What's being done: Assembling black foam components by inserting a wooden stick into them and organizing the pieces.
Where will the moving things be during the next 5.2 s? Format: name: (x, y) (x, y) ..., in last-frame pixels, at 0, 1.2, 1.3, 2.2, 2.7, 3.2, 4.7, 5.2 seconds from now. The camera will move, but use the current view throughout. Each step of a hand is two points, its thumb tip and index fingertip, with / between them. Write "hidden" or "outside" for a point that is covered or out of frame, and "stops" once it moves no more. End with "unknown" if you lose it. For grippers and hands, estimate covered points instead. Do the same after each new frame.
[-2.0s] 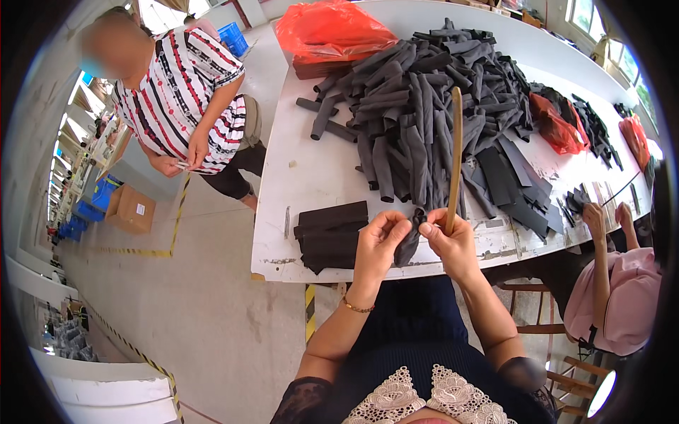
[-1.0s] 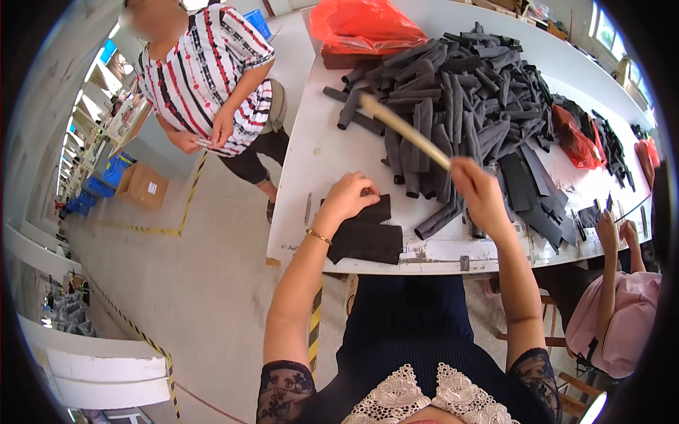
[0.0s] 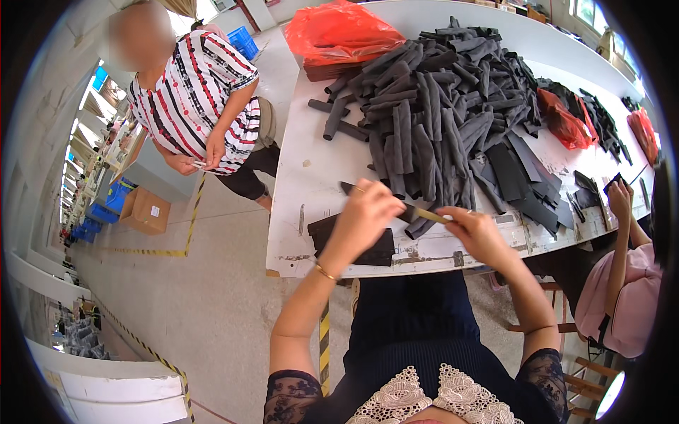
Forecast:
wooden stick: (417, 211) (415, 278) (438, 286) (504, 103) (432, 124) (415, 143) (408, 173) (419, 195)
black fabric sleeve: (384, 202) (374, 236) (385, 234) (451, 213) (413, 220) (404, 235) hidden hidden
black fabric sleeve: hidden hidden hidden (332, 221) (332, 221) (332, 221) (336, 212) (343, 204)
left hand: (398, 211)/(401, 204) (337, 182)/(356, 185) (333, 175)/(351, 177) (443, 254)/(443, 274) (407, 215)/(402, 210) (378, 200)/(387, 200) (351, 195)/(346, 192) (347, 193)/(345, 192)
right hand: (449, 228)/(443, 212) (455, 315)/(455, 311) (465, 316)/(469, 314) (475, 148)/(469, 160) (421, 193)/(422, 191) (412, 210)/(412, 213) (449, 199)/(449, 196) (466, 212)/(466, 204)

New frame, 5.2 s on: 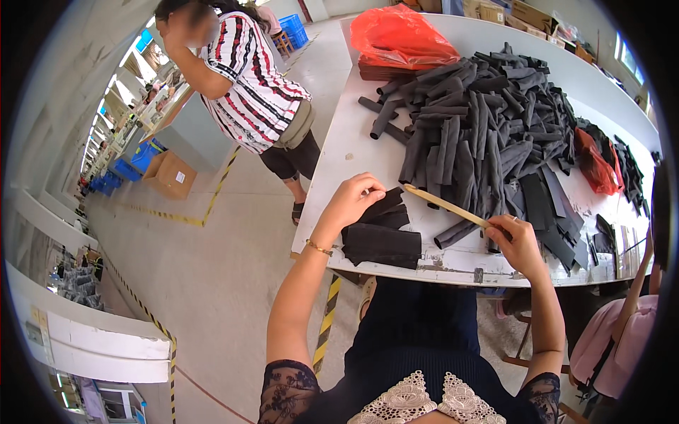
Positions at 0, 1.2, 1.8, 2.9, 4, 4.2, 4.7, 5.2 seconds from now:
wooden stick: (451, 208) (403, 219) (437, 275) (484, 207) (518, 128) (457, 156) (444, 174) (489, 70)
black fabric sleeve: (382, 201) (398, 225) (409, 232) (434, 204) (486, 224) (461, 247) (450, 248) (474, 131)
left hand: (383, 193)/(381, 192) (401, 211)/(416, 211) (395, 184)/(408, 194) (427, 193)/(431, 194) (427, 261)/(432, 267) (456, 238)/(456, 228) (443, 220)/(445, 223) (405, 228)/(400, 218)
right hand: (492, 231)/(493, 224) (436, 260)/(432, 234) (455, 321)/(456, 318) (462, 271)/(474, 264) (510, 195)/(508, 204) (472, 227)/(474, 234) (452, 239)/(458, 239) (485, 116)/(492, 119)

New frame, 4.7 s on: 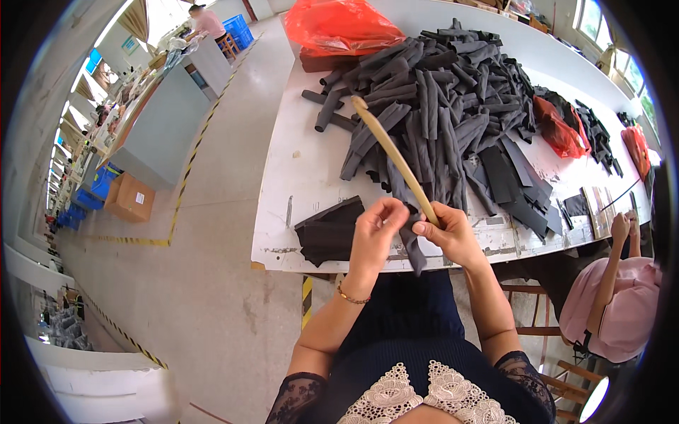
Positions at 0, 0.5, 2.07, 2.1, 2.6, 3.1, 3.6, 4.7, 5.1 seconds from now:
wooden stick: (398, 159) (437, 45) (413, 181) (420, 180) (400, 209) (361, 206) (337, 202) (411, 242) (418, 190)
black fabric sleeve: (412, 240) (427, 109) hidden hidden hidden hidden hidden hidden hidden
black fabric sleeve: (331, 214) (331, 214) (305, 243) (302, 242) (302, 222) (352, 260) (323, 240) (325, 231) (309, 232)
left hand: (402, 207)/(405, 210) (363, 221)/(357, 211) (348, 208)/(343, 205) (338, 202)/(333, 199) (317, 197)/(316, 194) (376, 223)/(357, 205) (332, 209)/(353, 208) (316, 161)/(336, 161) (288, 157)/(311, 152)
right hand: (414, 226)/(421, 225) (436, 93)/(444, 96) (452, 221)/(448, 212) (461, 218)/(457, 209) (465, 230)/(456, 220) (410, 241)/(397, 236) (382, 252)/(377, 236) (452, 292)/(455, 295) (397, 253)/(411, 253)

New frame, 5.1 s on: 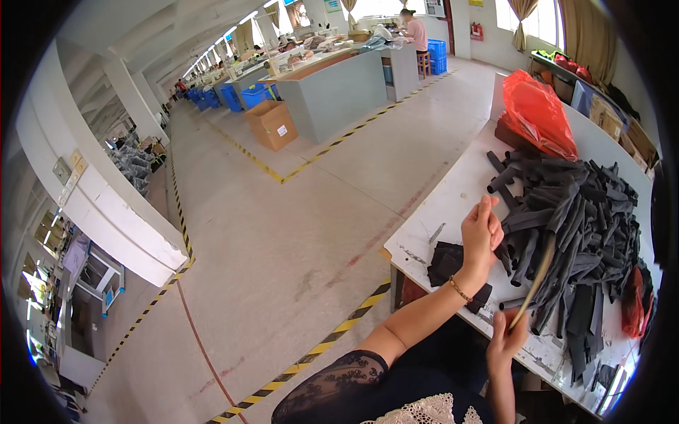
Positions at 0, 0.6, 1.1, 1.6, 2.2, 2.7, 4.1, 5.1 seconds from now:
wooden stick: (539, 278) (546, 236) hidden (579, 225) (550, 231) (551, 211) (543, 250) (532, 312)
black fabric sleeve: (499, 249) (524, 295) (603, 250) (530, 303) (515, 296) (528, 304) hidden hidden
black fabric sleeve: hidden hidden hidden hidden hidden hidden (510, 285) (503, 239)
left hand: (484, 195)/(498, 203) (541, 289)/(538, 285) (521, 324)/(510, 338) (534, 284)/(529, 279) (517, 253)/(519, 263) (488, 228)/(498, 242) (503, 267)/(517, 279) (513, 234)/(512, 231)
right hand: (497, 313)/(504, 320) (542, 278)/(541, 287) (644, 242)/(642, 229) (541, 285)/(545, 286) (523, 284)/(531, 293) (540, 273)/(541, 278) (523, 303)/(528, 296) (530, 357)/(521, 353)

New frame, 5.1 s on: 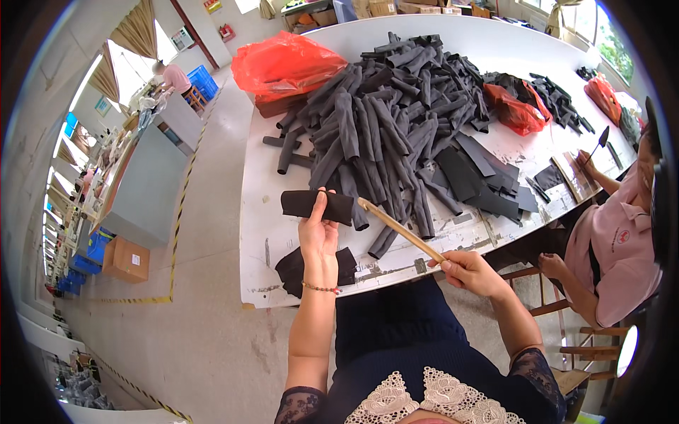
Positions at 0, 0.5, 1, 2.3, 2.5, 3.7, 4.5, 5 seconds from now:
wooden stick: (403, 231) (394, 232) (373, 212) (390, 256) (373, 262) (393, 199) (355, 163) (355, 122)
black fabric sleeve: (316, 206) (326, 206) (375, 218) (348, 217) (345, 227) (367, 266) (378, 232) hidden
black fabric sleeve: hidden hidden hidden hidden hidden hidden (299, 249) (316, 238)
left hand: (319, 194)/(319, 190) (330, 198)/(330, 191) (382, 221)/(385, 209) (326, 217)/(350, 203) (322, 209)/(340, 203) (246, 213)/(262, 214) (350, 204)/(359, 208) (321, 244)/(316, 241)
right hand: (443, 264)/(431, 267) (437, 260)/(430, 257) (412, 248)/(413, 235) (424, 290)/(428, 285) (411, 293)/(412, 288) (406, 272)/(405, 270) (379, 227)/(399, 228) (397, 159)/(395, 156)

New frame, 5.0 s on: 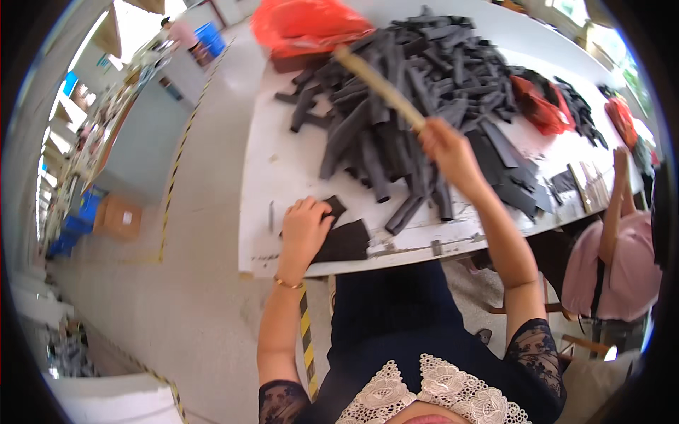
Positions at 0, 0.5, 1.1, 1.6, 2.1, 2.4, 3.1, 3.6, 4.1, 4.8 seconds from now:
wooden stick: (382, 88) (352, 174) (387, 133) (436, 186) (368, 198) (365, 203) (407, 257) (425, 244) (406, 146) (395, 109)
black fabric sleeve: (327, 210) (368, 214) (370, 206) (365, 198) (370, 199) (369, 208) (369, 209) (361, 200) (397, 218) (429, 217)
left hand: (330, 216)/(324, 213) (365, 188)/(366, 183) (368, 200)/(368, 186) (362, 195)/(363, 184) (418, 215)/(430, 197) (362, 203)/(381, 199) (353, 173)/(368, 194) (313, 161)/(341, 173) (408, 196)/(409, 189) (420, 185)/(413, 174)
right hand: (423, 134)/(420, 130) (394, 214)/(395, 189) (405, 200)/(401, 179) (484, 201)/(481, 192) (430, 225)/(418, 214) (404, 240)/(394, 230) (435, 295)/(429, 294) (447, 278)/(460, 281) (415, 198)/(417, 195) (425, 179)/(426, 183)

